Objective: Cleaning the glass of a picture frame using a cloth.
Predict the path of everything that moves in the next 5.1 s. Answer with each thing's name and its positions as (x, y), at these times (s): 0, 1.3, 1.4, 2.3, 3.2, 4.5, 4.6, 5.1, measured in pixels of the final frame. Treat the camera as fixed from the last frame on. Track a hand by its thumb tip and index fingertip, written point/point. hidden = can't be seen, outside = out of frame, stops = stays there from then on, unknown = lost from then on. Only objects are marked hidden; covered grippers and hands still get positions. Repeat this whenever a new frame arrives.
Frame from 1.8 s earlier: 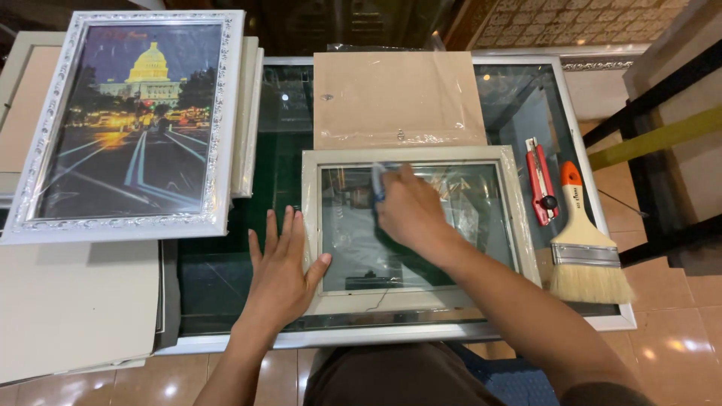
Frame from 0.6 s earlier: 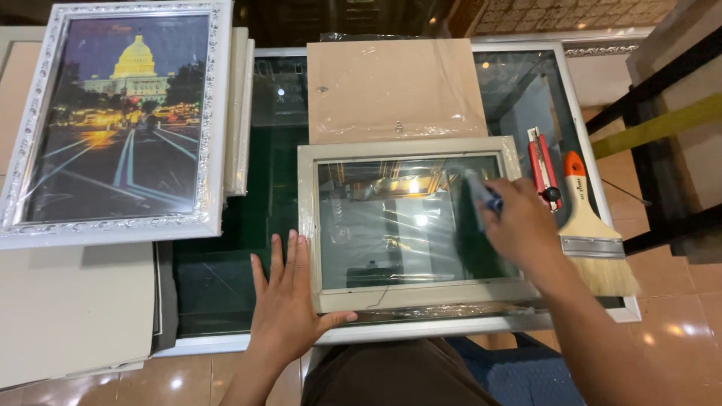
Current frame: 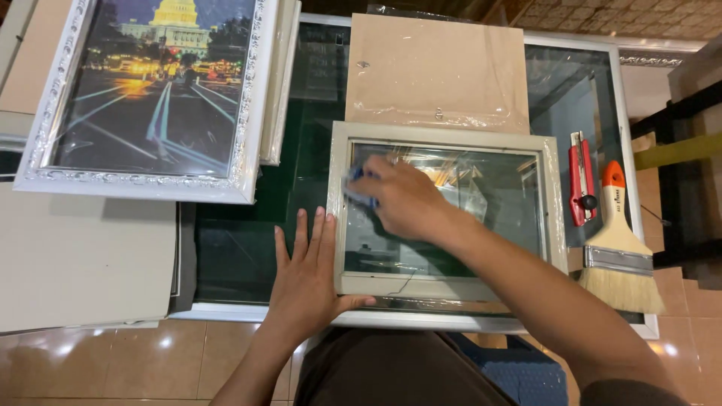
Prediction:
blue-grey cleaning cloth: (359, 186) (356, 149) (355, 155) (378, 228) (355, 161) (451, 175) (387, 169) (383, 155)
right hand: (377, 204)/(349, 188) (366, 164)/(350, 142) (366, 175)/(351, 152) (380, 259)/(376, 216) (358, 191)/(355, 169) (442, 202)/(452, 180) (390, 199)/(391, 175) (395, 175)/(385, 148)

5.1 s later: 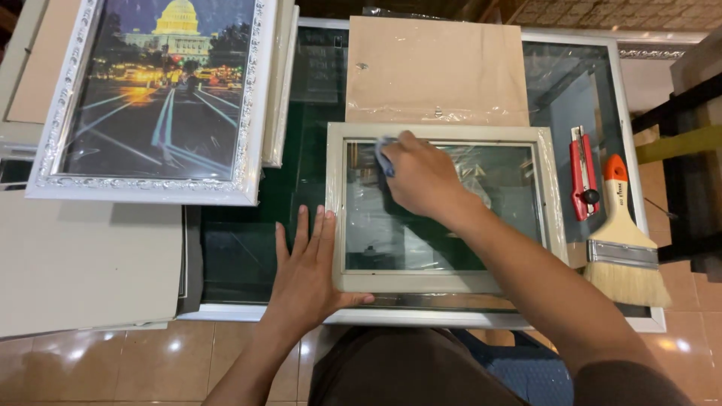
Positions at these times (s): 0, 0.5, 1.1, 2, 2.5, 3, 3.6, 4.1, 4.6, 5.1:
blue-grey cleaning cloth: (385, 156) (381, 258) (527, 194) (357, 151) (523, 157) (541, 216) (513, 181) (464, 169) (359, 144) (374, 258)
right hand: (396, 175)/(387, 149) (393, 280)/(363, 267) (517, 213)/(515, 186) (369, 187)/(358, 159) (529, 172)/(527, 158) (529, 236)/(522, 221) (507, 192)/(510, 175) (457, 176)/(453, 152) (370, 160)/(358, 141) (379, 269)/(357, 248)

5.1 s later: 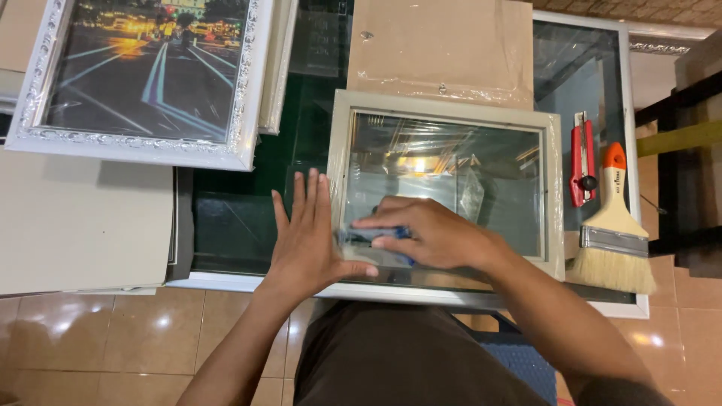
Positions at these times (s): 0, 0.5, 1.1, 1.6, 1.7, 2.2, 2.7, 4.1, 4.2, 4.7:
blue-grey cleaning cloth: (372, 236) (430, 265) (355, 153) hidden hidden hidden hidden (500, 211) (533, 205) (348, 198)
cream picture frame with glass pane: (446, 184) (463, 194) (450, 191) (441, 188) (442, 187) (433, 186) (427, 193) (462, 190) (462, 190) (445, 189)
left hand: (375, 277)/(318, 179) (404, 255)/(421, 190) (350, 134)/(332, 120) (363, 119)/(355, 114) (361, 122)/(356, 111) (426, 137)/(420, 121) (516, 142)/(510, 133) (446, 210)/(401, 144) (398, 227)/(353, 151) (375, 276)/(332, 184)
right hand: (377, 247)/(355, 225) (443, 247)/(429, 229) (546, 137)/(569, 115) (541, 136)/(550, 124) (542, 135)/(549, 127) (544, 137)/(550, 123) (541, 142)/(551, 121) (512, 214)/(495, 185) (530, 204)/(530, 182) (347, 208)/(351, 190)

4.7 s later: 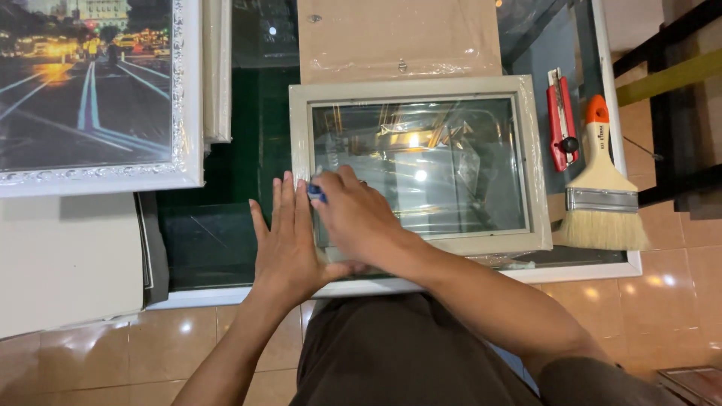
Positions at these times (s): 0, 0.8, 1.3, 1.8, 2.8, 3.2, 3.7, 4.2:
blue-grey cleaning cloth: (316, 193) (479, 143) (376, 144) (315, 151) (329, 206) (359, 149) (493, 113) (421, 153)
right hand: (316, 203)/(319, 184) (471, 141)/(481, 123) (375, 148)/(379, 137) (315, 158)/(319, 148) (337, 226)/(325, 200) (363, 168)/(361, 145) (491, 125)/(500, 107) (419, 162)/(420, 139)

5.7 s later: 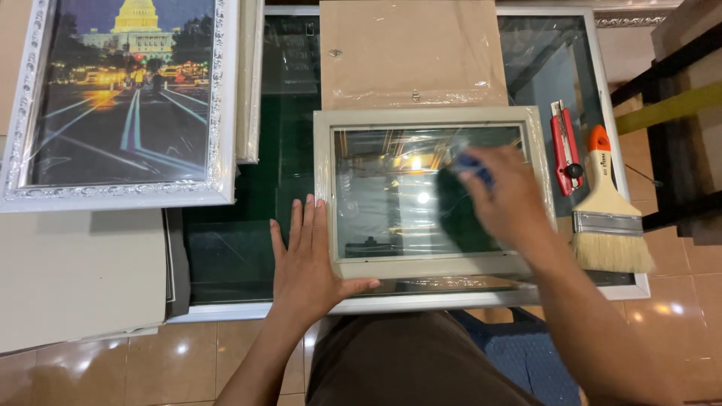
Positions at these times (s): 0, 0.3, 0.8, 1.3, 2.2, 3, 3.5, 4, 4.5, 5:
blue-grey cleaning cloth: (472, 167) (372, 181) (461, 143) (354, 202) (411, 258) hidden hidden hidden hidden (501, 201)
cream picture frame with glass pane: (431, 193) (435, 190) (436, 194) (438, 190) (443, 201) (431, 196) (427, 195) (423, 198) (426, 198) (459, 198)
left hand: (378, 286)/(319, 199) (379, 286)/(322, 202) (379, 290)/(323, 202) (378, 289)/(323, 202) (429, 262)/(411, 230) (393, 154)/(365, 138) (442, 143)/(433, 139) (516, 141)/(506, 136) (520, 225)/(529, 210) (508, 189)/(492, 168)
right hand: (468, 177)/(470, 154) (377, 198)/(377, 184) (454, 151)/(473, 134) (360, 218)/(347, 197) (432, 238)/(448, 216) (536, 128)/(542, 122) (533, 132)/(539, 122) (533, 132)/(538, 115) (530, 134)/(541, 117) (531, 202)/(506, 147)

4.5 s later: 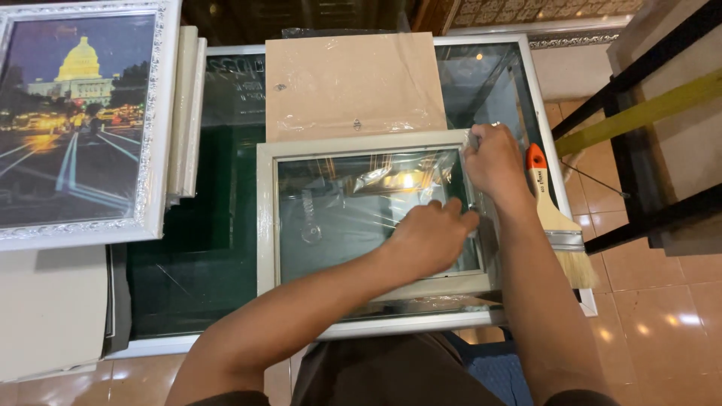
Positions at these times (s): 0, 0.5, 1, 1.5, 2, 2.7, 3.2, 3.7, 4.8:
blue-grey cleaning cloth: hidden (407, 218) (447, 206) (316, 243) (289, 200) (443, 169) (286, 169) (379, 169) (425, 210)
left hand: (454, 239)/(462, 223) (405, 207)/(400, 187) (321, 287)/(257, 218) (322, 310)/(264, 228) (318, 313)/(257, 230) (313, 312)/(254, 215) (311, 316)/(258, 212) (313, 307)/(262, 213) (314, 307)/(264, 207)
right hand: (466, 148)/(475, 132) (416, 219)/(402, 168) (447, 216)/(448, 181) (314, 254)/(307, 225) (300, 220)/(288, 201) (437, 178)/(442, 153) (289, 195)/(285, 174) (379, 182)/(384, 164) (429, 228)/(431, 198)

